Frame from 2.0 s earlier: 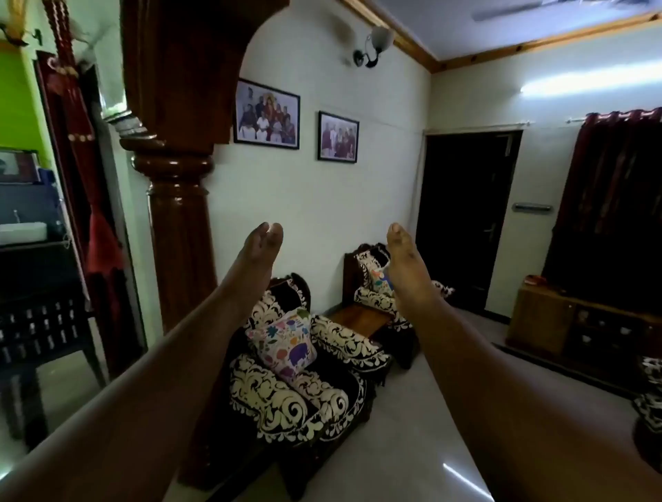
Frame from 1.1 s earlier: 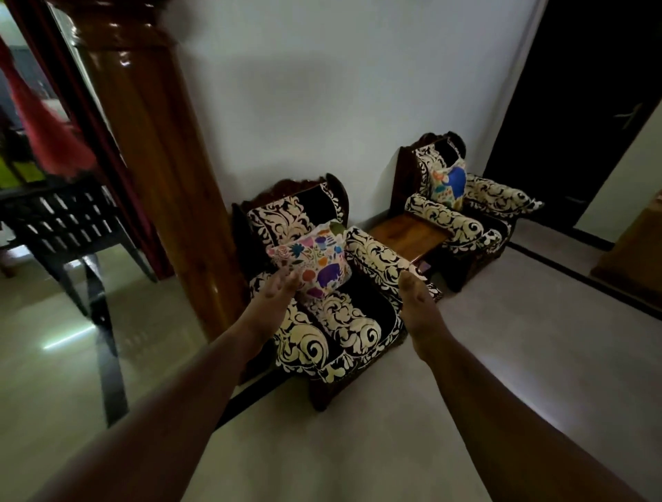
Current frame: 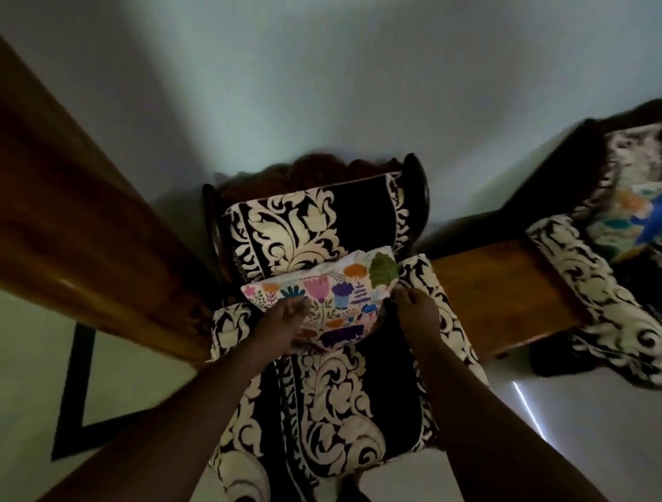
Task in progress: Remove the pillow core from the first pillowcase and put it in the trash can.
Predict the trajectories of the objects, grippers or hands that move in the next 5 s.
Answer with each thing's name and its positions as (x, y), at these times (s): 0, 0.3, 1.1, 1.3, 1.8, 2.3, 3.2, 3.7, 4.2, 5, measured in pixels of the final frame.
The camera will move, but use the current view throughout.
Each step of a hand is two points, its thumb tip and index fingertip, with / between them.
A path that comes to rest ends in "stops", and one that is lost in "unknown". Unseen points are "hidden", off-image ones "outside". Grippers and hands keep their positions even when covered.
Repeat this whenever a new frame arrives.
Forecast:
floral print pillowcase: (331, 300) (328, 303) (349, 364) (322, 374) (287, 394) (257, 362) (218, 390) (237, 401) (217, 458) (222, 495)
left hand: (314, 297)/(306, 298) (337, 279)/(334, 284) (341, 363)/(345, 356) (318, 382)/(327, 369) (205, 462)/(228, 436) (140, 454)/(170, 425) (61, 483)/(76, 462) outside/(130, 478) (145, 396)/(131, 367) (167, 403)/(163, 400)
right hand: (398, 287)/(391, 296) (381, 263)/(394, 259) (348, 373)/(354, 352) (347, 382)/(345, 383) outside outside/(208, 478) outside (157, 435)/(196, 428) outside/(171, 458) (181, 406)/(184, 399)

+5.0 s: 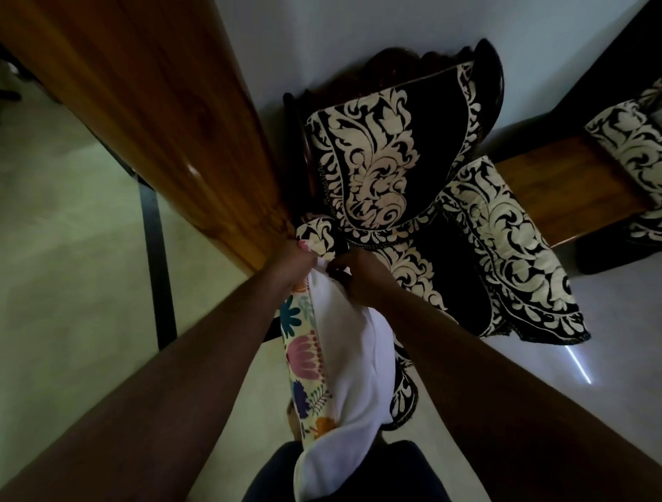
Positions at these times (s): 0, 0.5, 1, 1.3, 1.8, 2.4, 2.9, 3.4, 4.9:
floral print pillowcase: (339, 367) (343, 372) (349, 365) (352, 351) (368, 353) (385, 340) (397, 307) (397, 312) (390, 345)
left hand: (326, 265)/(320, 264) (344, 265)/(324, 262) (333, 252)/(327, 253) (344, 235)/(327, 233) (385, 308)/(381, 299) (429, 269)/(417, 262) (420, 339)/(387, 325) (362, 283)/(372, 288) (420, 313)/(410, 256)
right hand: (332, 272)/(329, 269) (332, 269)/(339, 273) (356, 263)/(354, 254) (401, 327)/(399, 321) (408, 326)/(404, 323) (418, 331)/(413, 336) (420, 366)/(413, 364) (389, 380)/(387, 376) (394, 360)/(427, 324)

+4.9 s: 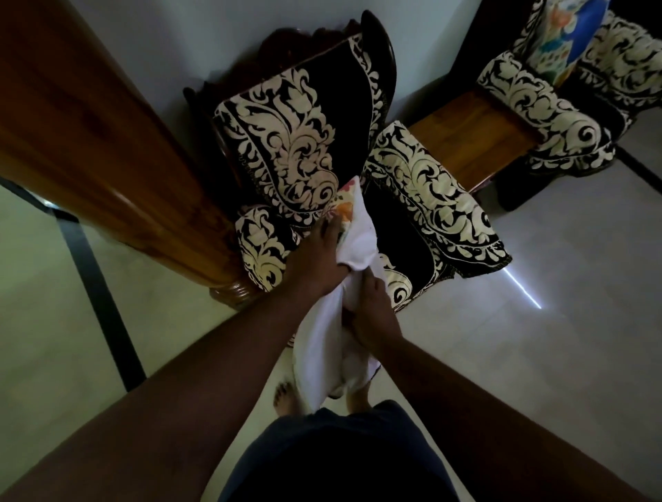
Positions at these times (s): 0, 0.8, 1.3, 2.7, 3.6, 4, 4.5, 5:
floral print pillowcase: (333, 300) (330, 307) (324, 333) (284, 245) (310, 264) (307, 234) (298, 241) (326, 234)
white pillow core: hidden (347, 296) (347, 299) (364, 244) (373, 273) (376, 222) (404, 191) (358, 217)
left hand: (352, 264)/(333, 215) (346, 226)/(332, 211) (289, 227)/(284, 234) (250, 184)/(244, 185) (284, 174)/(276, 172) (284, 154)/(271, 158) (272, 194)/(259, 200) (312, 193)/(302, 203)
right hand: (340, 312)/(362, 273) (336, 318)/(365, 269) (359, 261)/(366, 237) (401, 288)/(392, 210) (372, 245)/(390, 234) (436, 199)/(449, 193) (446, 145)/(454, 138) (369, 157)/(360, 160)

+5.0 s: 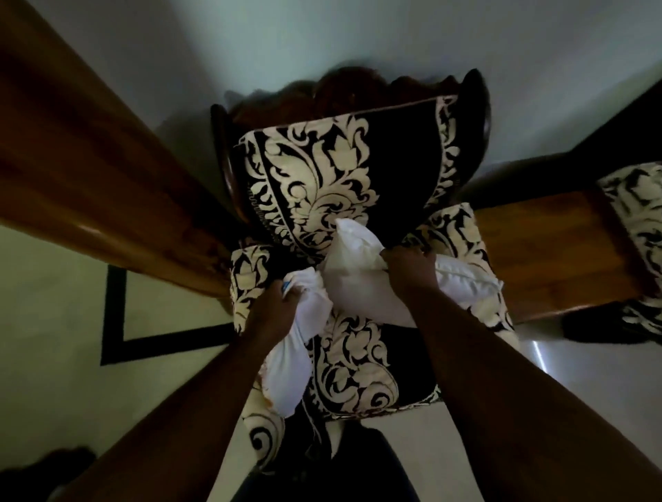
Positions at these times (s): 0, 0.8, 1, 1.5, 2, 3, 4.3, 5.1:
floral print pillowcase: (293, 342) (309, 301) (302, 305) (305, 313) (335, 310) hidden hidden hidden
white pillow core: (383, 279) (375, 267) (367, 264) (363, 263) (386, 236) (386, 236) hidden hidden
left hand: (298, 286)/(288, 287) (336, 234)/(328, 218) (311, 232)/(308, 229) (323, 243)/(314, 229) (339, 259)/(328, 251) unknown
right hand: (393, 263)/(384, 257) (418, 222)/(427, 217) (418, 206)/(418, 205) (385, 234)/(402, 208) (334, 318)/(349, 290) unknown

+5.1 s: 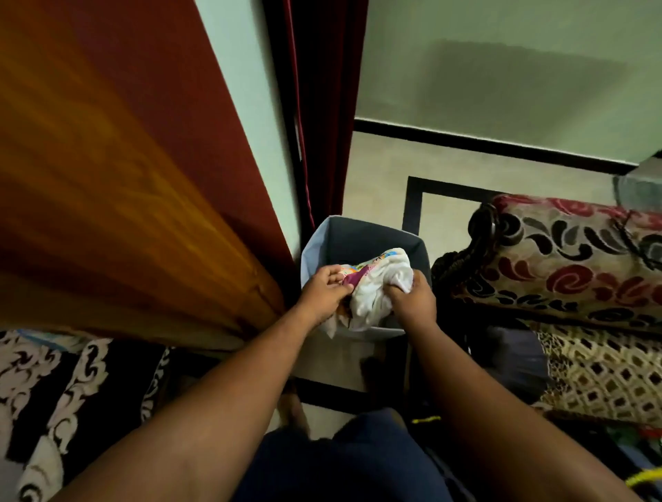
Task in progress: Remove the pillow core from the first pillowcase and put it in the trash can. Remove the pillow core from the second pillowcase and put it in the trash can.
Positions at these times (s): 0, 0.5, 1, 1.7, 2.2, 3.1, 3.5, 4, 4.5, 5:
floral print pillowcase: (372, 288) (371, 274) (336, 358) hidden hidden hidden hidden hidden hidden hidden
pillow in bird and cloud pillowcase: (47, 340) (47, 340) (47, 340) (47, 340) (2, 288) outside outside outside outside outside
left hand: (349, 290)/(339, 272) (358, 278)/(342, 270) (233, 355)/(217, 343) outside outside outside outside outside outside outside
right hand: (389, 287)/(397, 278) (383, 272)/(387, 258) (267, 312)/(275, 295) outside (12, 290)/(38, 277) outside outside outside outside outside

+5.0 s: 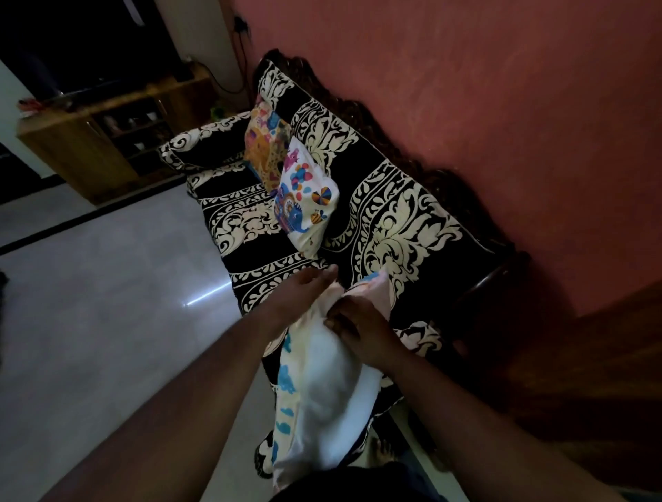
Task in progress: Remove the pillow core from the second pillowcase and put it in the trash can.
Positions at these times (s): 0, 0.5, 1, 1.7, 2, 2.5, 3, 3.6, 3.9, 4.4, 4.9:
pillow in bird and cloud pillowcase: (329, 381) (322, 398) (320, 398) (337, 406) (338, 413) (347, 421) (350, 407) (339, 385) (337, 388) (340, 373) (345, 362)
left hand: (339, 267)/(336, 280) (324, 338)/(320, 344) (327, 336)/(328, 323) (376, 318)/(352, 311) (362, 306)/(359, 307) (388, 318)/(392, 308) (381, 286)/(378, 286) (378, 327)/(359, 337) (372, 341)/(361, 347) (369, 329)/(340, 308) (319, 331)/(318, 331)
right hand: (326, 317)/(328, 317) (381, 312)/(384, 310) (365, 322)/(360, 323) (368, 319)/(361, 323) (379, 335)/(376, 330) (402, 333)/(396, 335) (399, 357)/(394, 357) (380, 347)/(380, 347) (375, 356)/(380, 354) (349, 390)/(351, 389) (335, 390)/(337, 388)

